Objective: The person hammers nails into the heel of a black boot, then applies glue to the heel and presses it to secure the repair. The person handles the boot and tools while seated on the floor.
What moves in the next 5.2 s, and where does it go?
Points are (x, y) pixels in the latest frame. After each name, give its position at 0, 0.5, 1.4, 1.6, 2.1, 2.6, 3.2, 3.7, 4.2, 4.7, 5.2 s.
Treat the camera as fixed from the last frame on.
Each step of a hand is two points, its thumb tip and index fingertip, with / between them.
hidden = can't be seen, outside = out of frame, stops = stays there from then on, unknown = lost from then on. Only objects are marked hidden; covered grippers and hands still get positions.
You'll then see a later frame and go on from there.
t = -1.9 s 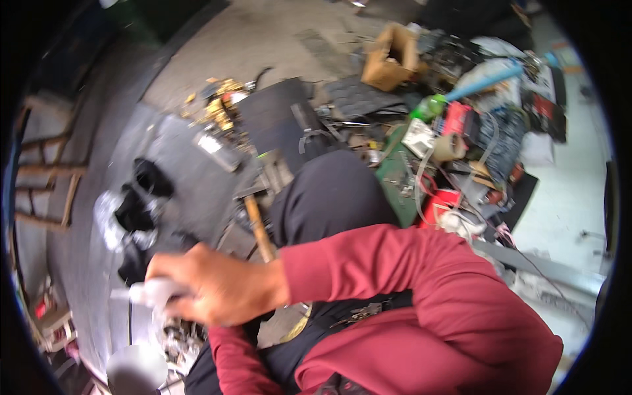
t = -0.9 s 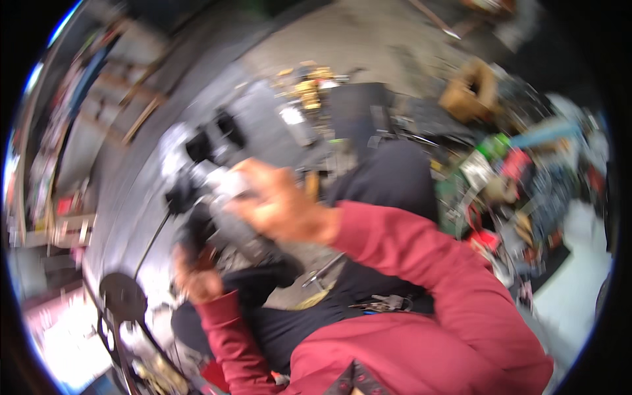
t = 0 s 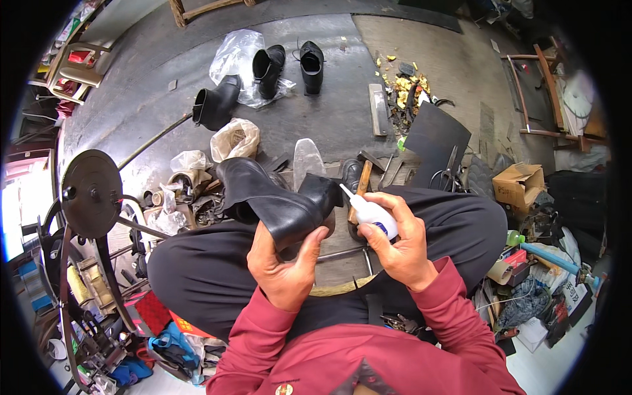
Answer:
white glue bottle: (373, 215) (374, 214) (373, 216) (368, 216) (373, 217) (381, 220) (368, 213) (362, 211) (375, 201) (374, 158) (350, 119)
black heeled ankle boot: (276, 202) (277, 201) (277, 204) (276, 203) (279, 201) (280, 195) (284, 191) (283, 191) (264, 189) (251, 190) (235, 196)
left hand: (322, 232)/(302, 215) (331, 234)/(320, 222) (315, 226)/(295, 207) (311, 223)/(291, 204) (307, 218)/(288, 200) (290, 213)/(278, 197) (303, 200)/(293, 186) (303, 200)/(295, 186) (271, 188)/(264, 180) (248, 190)/(241, 179) (222, 212)/(219, 191)
right hand: (360, 228)/(368, 197) (361, 222)/(372, 196) (361, 224)/(371, 198) (357, 224)/(366, 198) (360, 225)/(371, 199) (365, 224)/(377, 199) (352, 217)/(360, 191) (345, 211)/(356, 189) (361, 205)/(376, 180) (367, 157)/(373, 149) (348, 124)/(356, 116)

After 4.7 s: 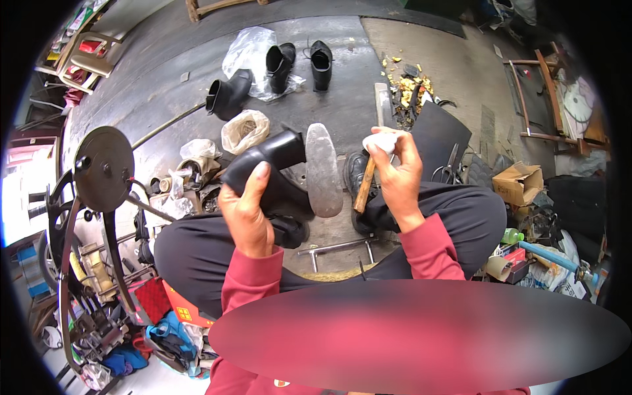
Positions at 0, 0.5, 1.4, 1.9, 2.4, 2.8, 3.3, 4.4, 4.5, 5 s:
white glue bottle: (380, 143) (357, 115) stops
black heeled ankle boot: (265, 168) (249, 174) (296, 176) (379, 254) (386, 233) (390, 201) stops
left hand: (262, 167)/(256, 157) (236, 187)/(233, 169) (334, 235)/(312, 212) (382, 316)/(393, 307) (394, 283)/(386, 253) (399, 272)/(398, 253) (398, 260)/(397, 232) (389, 251)/(398, 222) (387, 249)/(399, 219) (388, 248)/(392, 230)
right hand: (373, 145)/(378, 137) (354, 120)/(362, 113) (393, 77)/(373, 91) (428, 212)/(398, 226) (443, 194)/(410, 197) (445, 183)/(420, 187) (426, 186)/(409, 194) (410, 190)/(390, 206) (409, 194)/(393, 206) (406, 199)/(399, 201)

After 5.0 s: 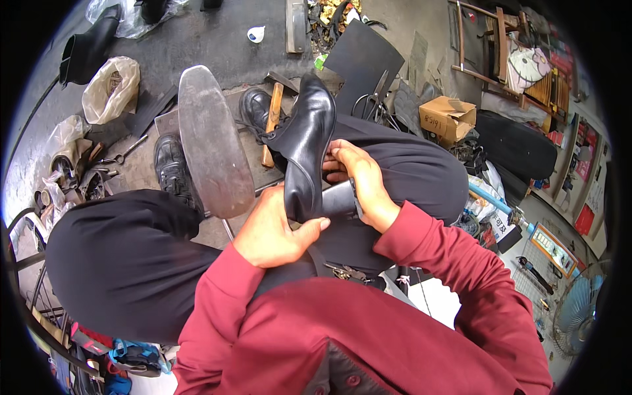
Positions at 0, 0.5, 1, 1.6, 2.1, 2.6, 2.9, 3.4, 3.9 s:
black heeled ankle boot: (308, 151) (310, 169) (307, 170) (312, 174) (313, 176) (313, 178) (314, 178) (314, 176) (334, 186)
left hand: (324, 225)/(323, 197) (331, 207)/(326, 189) (329, 215)/(322, 201) (330, 212)/(326, 196) (333, 212)/(326, 195) (333, 212)/(328, 202) (332, 210)/(328, 200) (334, 212)/(328, 197) (342, 244)/(347, 206)
right hand: (334, 149)/(322, 148) (370, 121)/(343, 116) (349, 137)/(335, 122) (345, 144)/(333, 127) (350, 145)/(336, 131) (344, 149)/(331, 135) (345, 148)/(331, 136) (343, 145)/(330, 135) (388, 130)/(371, 116)

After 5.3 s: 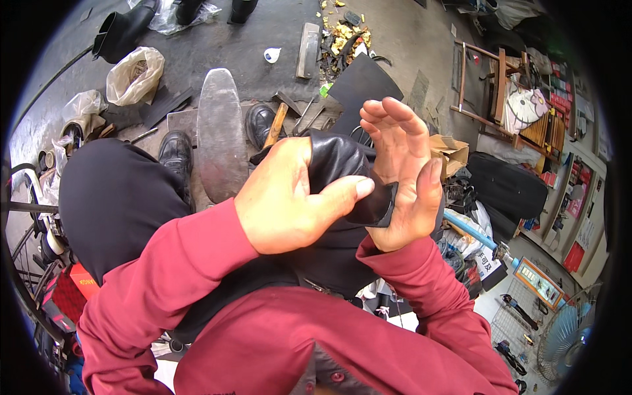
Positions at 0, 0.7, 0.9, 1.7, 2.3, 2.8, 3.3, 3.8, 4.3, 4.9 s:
black heeled ankle boot: (341, 164) (348, 148) (346, 145) (343, 148) (343, 145) (335, 138) (333, 138) (339, 144) (341, 145) (336, 153)
left hand: (367, 185)/(340, 196) (365, 166)/(340, 183) (363, 162)/(340, 180) (361, 169)/(337, 180) (355, 166)/(340, 177) (357, 152)/(349, 170) (357, 148)/(351, 167) (356, 160)/(346, 173) (357, 162)/(347, 174) (357, 169)/(341, 176)
right hand: (449, 162)/(387, 98) (435, 134)/(385, 103) (433, 132)/(383, 100) (411, 142)/(369, 100) (400, 135)/(369, 109) (434, 124)/(400, 93) (453, 139)/(406, 95) (417, 135)/(389, 99) (414, 141)/(388, 102) (392, 146)/(363, 113)

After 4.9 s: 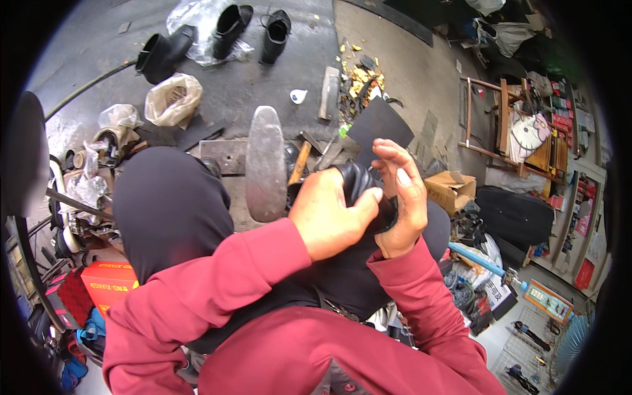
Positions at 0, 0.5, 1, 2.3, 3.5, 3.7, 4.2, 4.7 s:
black heeled ankle boot: (357, 183) (366, 182) (370, 174) (378, 164) (360, 177) stops
left hand: (374, 196)/(361, 202) (378, 193)/(363, 198) (383, 186)/(368, 188) (388, 178)/(367, 178) (372, 189)/(358, 200) (374, 188)/(360, 200) (371, 182)/(364, 199) (375, 189)/(365, 199)
right hand: (403, 176)/(379, 150) (409, 174)/(387, 148) (416, 169)/(395, 143) (420, 159)/(398, 132) (414, 164)/(386, 134) unknown

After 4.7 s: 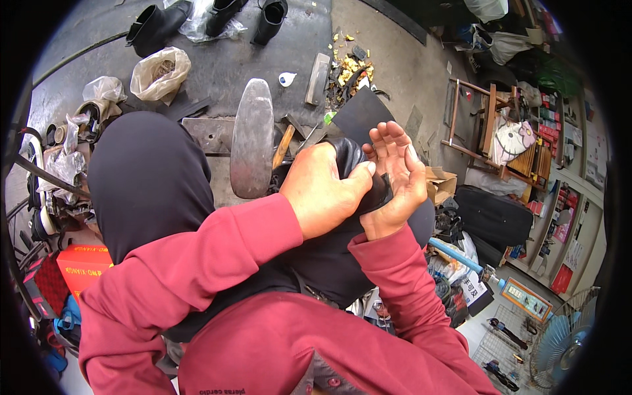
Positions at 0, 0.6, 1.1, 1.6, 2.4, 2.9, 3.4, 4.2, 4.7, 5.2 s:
black heeled ankle boot: (349, 158) (353, 166) (350, 167) (347, 166) (341, 153) (342, 159) (341, 175) (347, 194) (360, 189) (363, 179)
left hand: (364, 171)/(353, 181) (373, 180)/(351, 183) (364, 181)/(348, 186) (366, 180)/(346, 185) (359, 159)/(350, 182) (363, 164)/(353, 185) (360, 195)/(357, 197) (349, 219)/(355, 209) (355, 237)/(360, 224) (355, 211)/(343, 204)
right hand: (415, 149)/(389, 122) (408, 153)/(390, 129) (405, 155)/(383, 132) (396, 154)/(379, 133) (426, 148)/(391, 127) (424, 154)/(386, 130) (434, 169)/(395, 122) (423, 194)/(375, 125) (480, 200)/(415, 114) (466, 204)/(418, 125)

